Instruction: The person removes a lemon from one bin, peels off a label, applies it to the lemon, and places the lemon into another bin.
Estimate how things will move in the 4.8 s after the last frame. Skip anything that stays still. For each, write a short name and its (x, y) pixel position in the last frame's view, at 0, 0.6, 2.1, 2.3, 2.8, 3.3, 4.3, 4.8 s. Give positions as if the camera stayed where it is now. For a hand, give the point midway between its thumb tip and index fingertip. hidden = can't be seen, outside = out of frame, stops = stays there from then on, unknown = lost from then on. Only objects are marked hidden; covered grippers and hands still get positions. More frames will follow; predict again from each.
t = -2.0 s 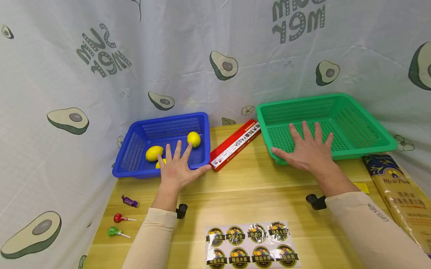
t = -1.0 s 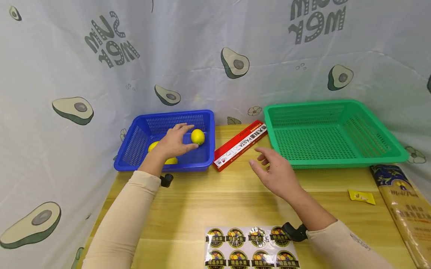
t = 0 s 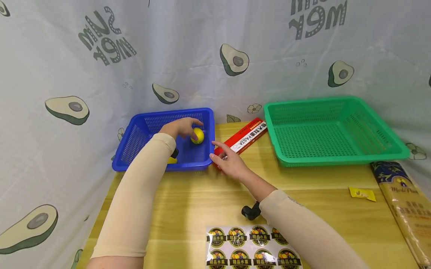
yellow lemon: (197, 135) (199, 136) (210, 189) (228, 194) (244, 183) stops
round black and gold sticker: (279, 236) (279, 236) (279, 236) (279, 236) (279, 236) (272, 228) (262, 213) (263, 214)
round black and gold sticker: (260, 236) (260, 236) (260, 236) (260, 236) (260, 236) (250, 227) (242, 214) (242, 214)
white sheet of round stickers: (251, 248) (251, 248) (251, 248) (251, 248) (251, 248) (242, 237) (236, 225) (236, 225)
left hand: (208, 133) (210, 136) (221, 191) (239, 195) (255, 184) (252, 184) (257, 221) (257, 221)
right hand: (218, 149) (218, 150) (246, 154) (265, 174) (286, 233) (277, 229) (269, 212) (270, 210)

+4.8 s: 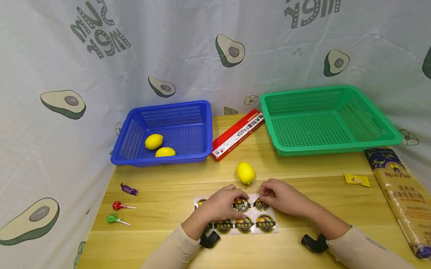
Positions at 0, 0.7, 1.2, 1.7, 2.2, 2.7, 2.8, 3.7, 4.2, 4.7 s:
yellow lemon: (245, 173) (245, 173) (245, 173) (245, 173) (245, 173) (245, 173) (245, 173) (246, 174) (251, 164) (249, 166)
round black and gold sticker: (261, 203) (256, 192) (252, 193) (247, 169) (246, 168) (245, 169) (245, 169) (244, 170) (251, 166) (250, 169)
left hand: (255, 210) (259, 206) (256, 201) (248, 174) (247, 171) (247, 173) (247, 173) (247, 169) (253, 164) (253, 165)
right hand: (269, 200) (272, 194) (264, 191) (261, 169) (260, 168) (260, 170) (260, 170) (260, 167) (253, 162) (259, 159)

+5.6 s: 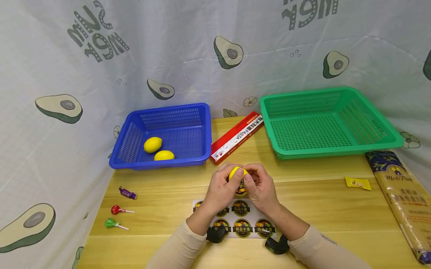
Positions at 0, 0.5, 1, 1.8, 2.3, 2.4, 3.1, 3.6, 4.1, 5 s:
yellow lemon: (238, 179) (240, 180) (251, 178) (250, 172) (247, 174) (248, 175) (249, 174) (274, 147) (299, 132) (293, 143)
round black and gold sticker: (240, 187) (240, 185) (253, 177) (249, 172) (250, 176) (251, 176) (252, 178) (278, 148) (304, 132) (292, 140)
left hand: (253, 171) (244, 166) (257, 176) (258, 175) (258, 178) (258, 177) (258, 175) (282, 146) (308, 132) (238, 163)
right hand: (251, 172) (252, 171) (260, 165) (256, 167) (262, 164) (262, 164) (345, 150) (348, 146) (347, 146) (298, 153)

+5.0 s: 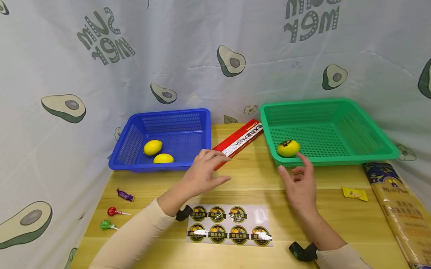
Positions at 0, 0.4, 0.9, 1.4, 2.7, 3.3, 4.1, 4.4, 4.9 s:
yellow lemon: (163, 159) (163, 159) (163, 159) (165, 158) (193, 200) (228, 186) (232, 183) stops
left hand: (239, 169) (187, 148) (174, 157) (175, 159) (207, 198) (241, 182) (241, 178) (233, 203) (234, 218)
right hand: (297, 161) (228, 163) (211, 153) (211, 153) (220, 151) (256, 182) (242, 213) stops

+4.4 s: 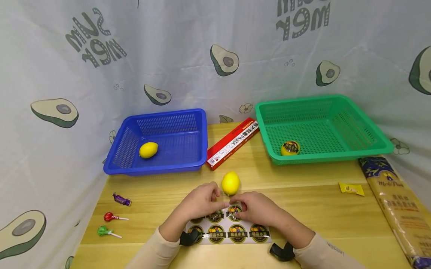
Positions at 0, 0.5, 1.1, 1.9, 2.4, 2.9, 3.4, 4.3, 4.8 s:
round black and gold sticker: (234, 212) (234, 212) (234, 213) (231, 200) (231, 192) (229, 180) stops
left hand: (232, 203) (233, 219) (234, 219) (234, 212) (231, 192) (231, 180) (233, 177) stops
right hand: (240, 213) (242, 212) (244, 212) (243, 199) (245, 197) (245, 184) (246, 184) (244, 184) (245, 178)

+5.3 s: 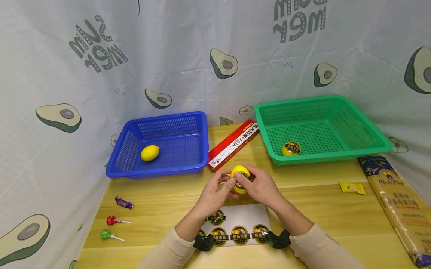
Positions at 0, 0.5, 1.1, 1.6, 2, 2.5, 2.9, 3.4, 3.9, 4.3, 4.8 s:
yellow lemon: (240, 179) (239, 180) (231, 187) (240, 186) (238, 182) (238, 178) (235, 178) (237, 178) (231, 175) (249, 158) (286, 132)
round black and gold sticker: (242, 182) (240, 181) (234, 193) (241, 187) (238, 181) (240, 178) (237, 179) (237, 177) (229, 174) (249, 158) (287, 132)
left hand: (244, 176) (243, 176) (243, 182) (240, 174) (245, 180) (247, 182) (246, 182) (244, 178) (238, 177) (260, 160) (296, 131)
right hand: (243, 174) (249, 170) (243, 178) (247, 174) (250, 168) (242, 175) (248, 170) (256, 168) (327, 158) (342, 151) (340, 150)

